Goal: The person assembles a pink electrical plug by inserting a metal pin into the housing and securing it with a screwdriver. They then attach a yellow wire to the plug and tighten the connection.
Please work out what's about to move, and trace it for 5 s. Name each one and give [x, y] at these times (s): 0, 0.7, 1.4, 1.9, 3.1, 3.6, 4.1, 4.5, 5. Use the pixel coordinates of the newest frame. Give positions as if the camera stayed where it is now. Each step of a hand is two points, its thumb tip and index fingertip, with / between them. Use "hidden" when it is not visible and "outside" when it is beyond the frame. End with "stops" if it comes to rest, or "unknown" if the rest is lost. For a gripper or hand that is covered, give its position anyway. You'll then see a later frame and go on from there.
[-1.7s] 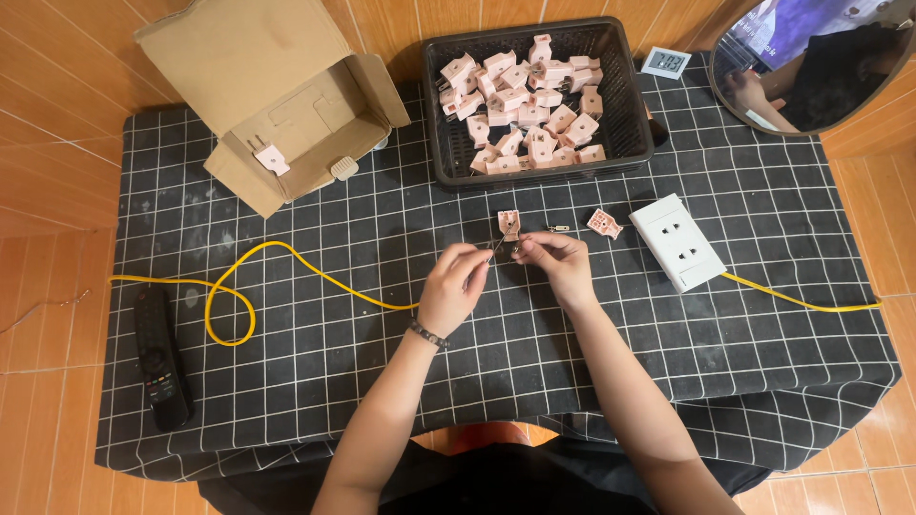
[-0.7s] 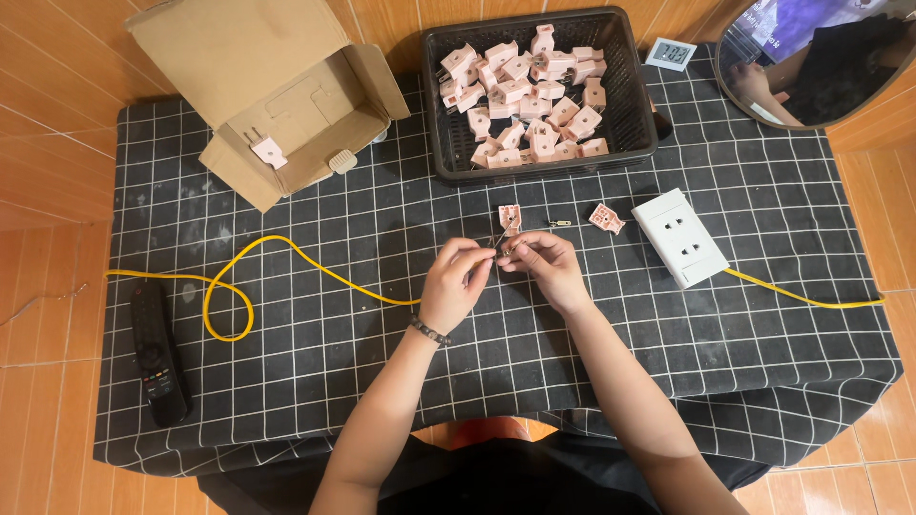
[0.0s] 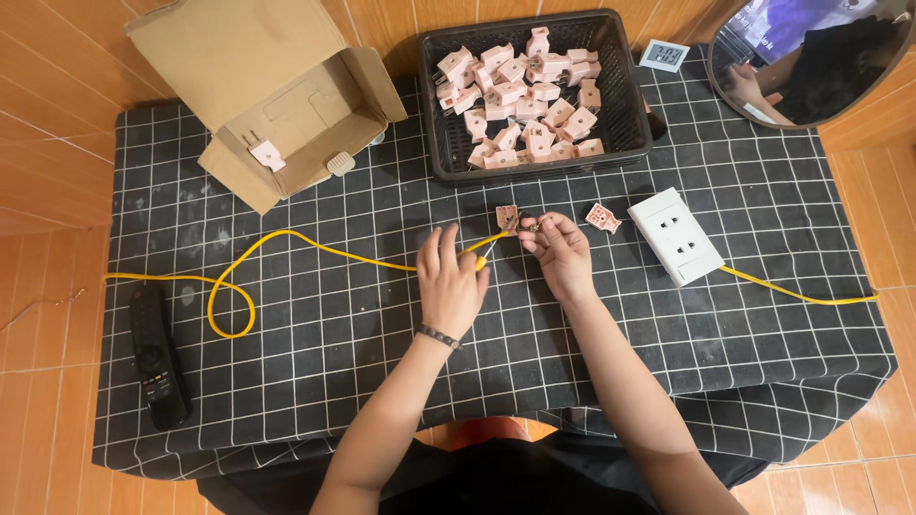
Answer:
yellow-handled screwdriver: [482, 262] [463, 253] [462, 260] [459, 259] [465, 256] [469, 259] [468, 260] [466, 257] [474, 277]
metal plug pin: [528, 226] [533, 234] [524, 246] [524, 246] [522, 241] [523, 244] [523, 245] [523, 240] [537, 235]
left hand: [481, 268]/[473, 259] [470, 258]/[467, 244] [464, 258]/[466, 253] [461, 256]/[463, 251] [459, 261]/[463, 254] [460, 263]/[470, 265] [464, 255]/[467, 252] [465, 261]/[472, 249] [485, 267]/[486, 259]
right hand: [547, 218]/[538, 216] [550, 220]/[544, 217] [535, 231]/[529, 230] [534, 231]/[527, 230] [531, 233]/[526, 231] [529, 234]/[525, 233] [529, 230]/[523, 232] [529, 229]/[522, 229] [548, 219]/[537, 217]

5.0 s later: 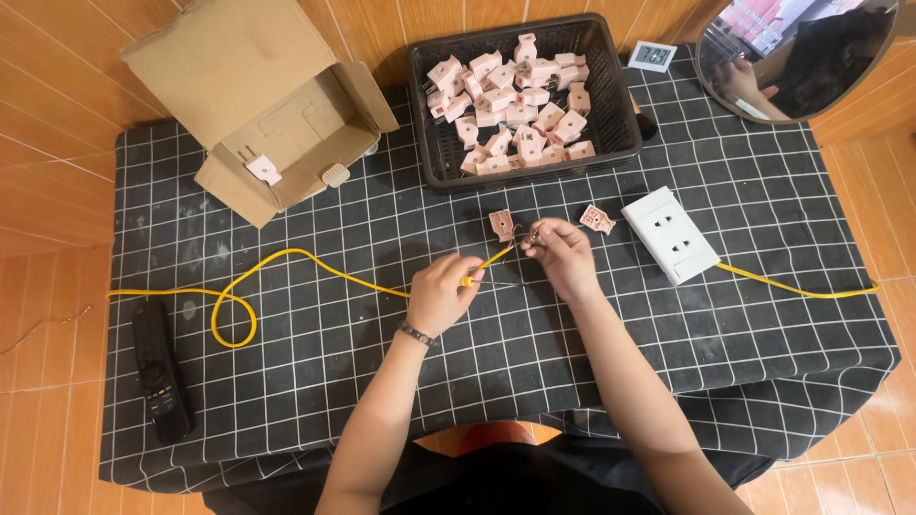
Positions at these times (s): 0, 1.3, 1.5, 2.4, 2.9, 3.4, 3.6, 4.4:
yellow-handled screwdriver: [469, 282] [477, 282] [477, 281] [477, 281] [484, 296] [487, 303] [487, 302] [491, 310]
metal plug pin: [531, 237] hidden hidden hidden hidden [536, 275] stops
metal plug pin: hidden [540, 231] [540, 229] [525, 240] [519, 247] [517, 253] stops
left hand: [481, 272]/[481, 263] [480, 281]/[486, 271] [481, 281]/[486, 271] [473, 278]/[491, 248] [476, 291]/[511, 267] [480, 297]/[516, 274] stops
right hand: [541, 221]/[530, 220] [550, 222]/[547, 213] [551, 220]/[545, 209] [536, 230]/[528, 224] [525, 239]/[517, 228] [524, 244]/[516, 230] [524, 246]/[517, 227] [523, 243]/[518, 221]

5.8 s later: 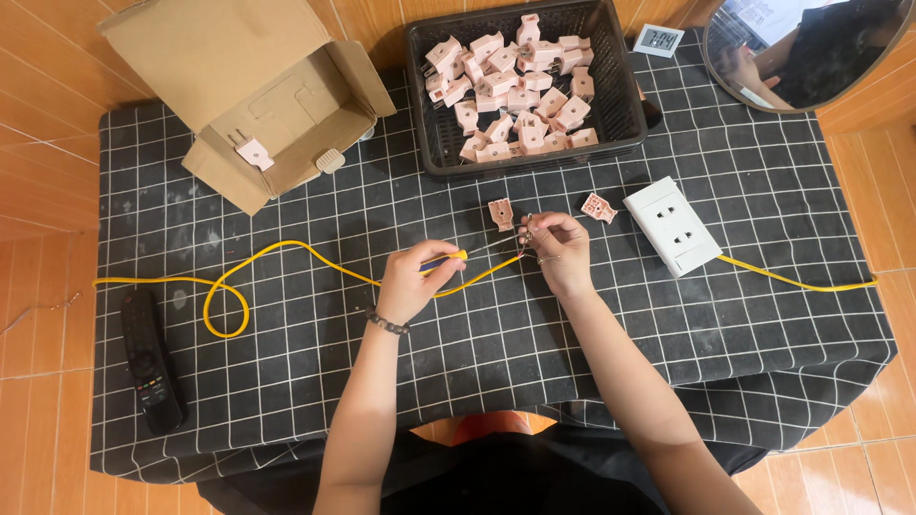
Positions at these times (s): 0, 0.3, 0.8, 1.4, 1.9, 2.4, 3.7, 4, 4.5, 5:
yellow-handled screwdriver: [459, 256] [461, 258] [460, 257] [460, 255] [465, 259] [466, 257] [469, 258] [473, 257] [444, 235] [423, 230]
left hand: [460, 259]/[459, 252] [458, 258]/[461, 257] [455, 256]/[458, 254] [457, 253]/[461, 250] [452, 253]/[460, 232] [455, 253]/[458, 234] [462, 249]/[468, 257] [474, 257]/[476, 249] [437, 236]/[441, 230] [465, 246]/[469, 242]
right hand: [532, 222]/[539, 225] [532, 221]/[537, 228] [531, 221]/[537, 229] [524, 224]/[530, 235] [528, 222]/[533, 231] [528, 222]/[532, 231] [533, 219]/[537, 230] [534, 221]/[536, 230] [534, 219]/[551, 194] [527, 221]/[535, 207]

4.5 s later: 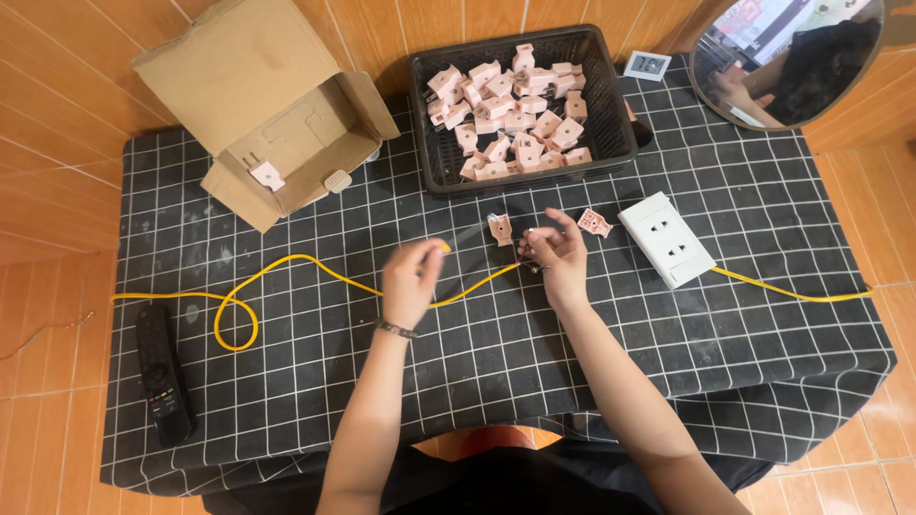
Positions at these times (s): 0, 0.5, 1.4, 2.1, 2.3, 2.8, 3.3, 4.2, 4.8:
yellow cable: [319, 265] [316, 265] [313, 267] [322, 274] [323, 272] [323, 273] [325, 272] [336, 280] [341, 282]
yellow-handled screwdriver: [445, 248] [426, 243] stops
pink plug housing half: [594, 223] [594, 223] [580, 228] [535, 241] [532, 236] [520, 237] [522, 239] stops
metal plug pin: [537, 269] [532, 272] [522, 248] hidden hidden hidden hidden hidden hidden
metal plug pin: [527, 243] [523, 243] [506, 228] [512, 220] [503, 215] [502, 218] hidden hidden hidden
left hand: [438, 249]/[442, 243] [466, 258]/[469, 254] [479, 274]/[482, 264] [495, 279]/[505, 256] [487, 275]/[499, 252] [489, 276]/[498, 253] [490, 278]/[501, 255] [506, 291]/[521, 269] [511, 294]/[521, 276]
right hand: [531, 232]/[547, 208] [524, 233]/[532, 220] [571, 231]/[583, 202] [536, 232]/[527, 220] [525, 250]/[526, 213] [517, 247]/[513, 217] [515, 241]/[512, 226] [534, 231]/[513, 225] [532, 231]/[508, 228]

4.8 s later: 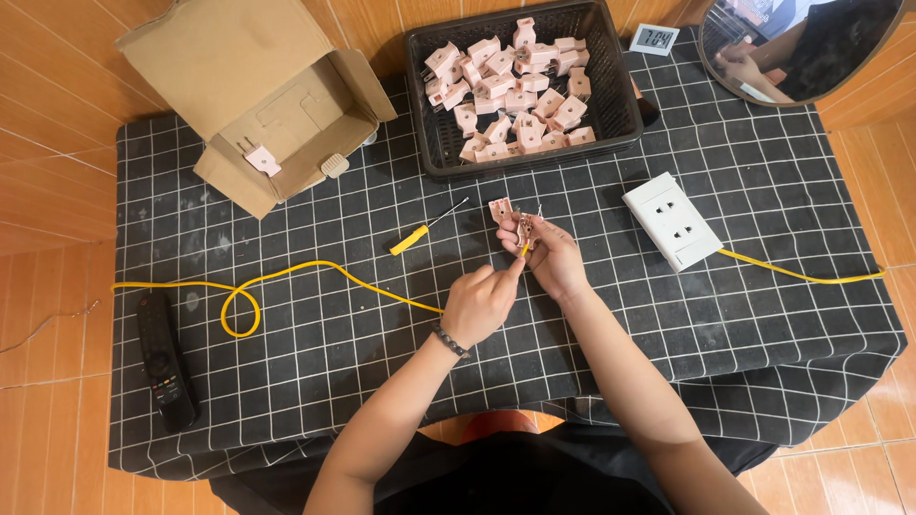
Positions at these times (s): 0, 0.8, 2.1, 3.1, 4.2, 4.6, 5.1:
yellow cable: [341, 269] [332, 257] [319, 256] [326, 263] [327, 285] stops
pink plug housing half: [525, 229] [524, 231] [506, 240] [501, 250] [490, 286] stops
metal plug pin: hidden hidden hidden [484, 234] [484, 263] [489, 268] [493, 272]
left hand: [513, 280]/[523, 262] [505, 271]/[513, 245] [503, 257]/[503, 252] [484, 249]/[485, 237] [477, 263]/[483, 271] [481, 266]/[484, 273] [484, 271]/[489, 273]
right hand: [535, 216]/[510, 213] [535, 216]/[511, 209] [515, 227]/[495, 221] [507, 235]/[490, 239] [487, 269]/[475, 286] [486, 283]/[477, 293] [489, 290]/[479, 299]

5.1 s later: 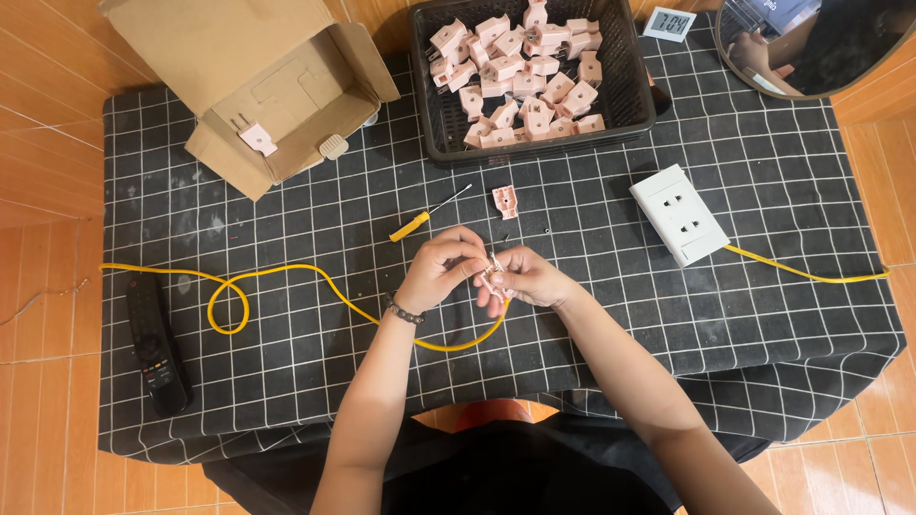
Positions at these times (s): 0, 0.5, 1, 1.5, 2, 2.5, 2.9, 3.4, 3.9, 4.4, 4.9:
pink plug housing half: [494, 279] [488, 275] [486, 269] [501, 246] [503, 240] [504, 234] [495, 246] [501, 239] [512, 228] stops
pink plug cover half: [504, 200] [504, 200] [504, 200] [504, 200] [504, 200] [504, 200] [504, 200] [483, 202] [500, 222] [507, 229] [507, 226]
metal plug pin: [494, 260] [496, 249] [499, 238] [501, 227] [503, 224] [502, 220] [488, 228] [497, 224] hidden hidden hidden
left hand: [485, 259]/[489, 262] [479, 257]/[485, 242] [486, 245]/[491, 244] [503, 262]/[502, 217] [504, 258]/[503, 210] [510, 274]/[497, 202] [485, 218]/[500, 196] [501, 216]/[495, 178] [501, 237]/[496, 207] [503, 242]/[510, 220] [508, 241]/[514, 220]
right hand: [489, 278]/[478, 287] [481, 274]/[471, 279] [471, 266]/[466, 273] [495, 230]/[485, 236] [495, 226]/[485, 228] [496, 224]/[485, 224] [483, 234]/[470, 234] [492, 231]/[476, 229] [501, 217]/[490, 213] [501, 217]/[489, 217] [495, 222]/[489, 225]

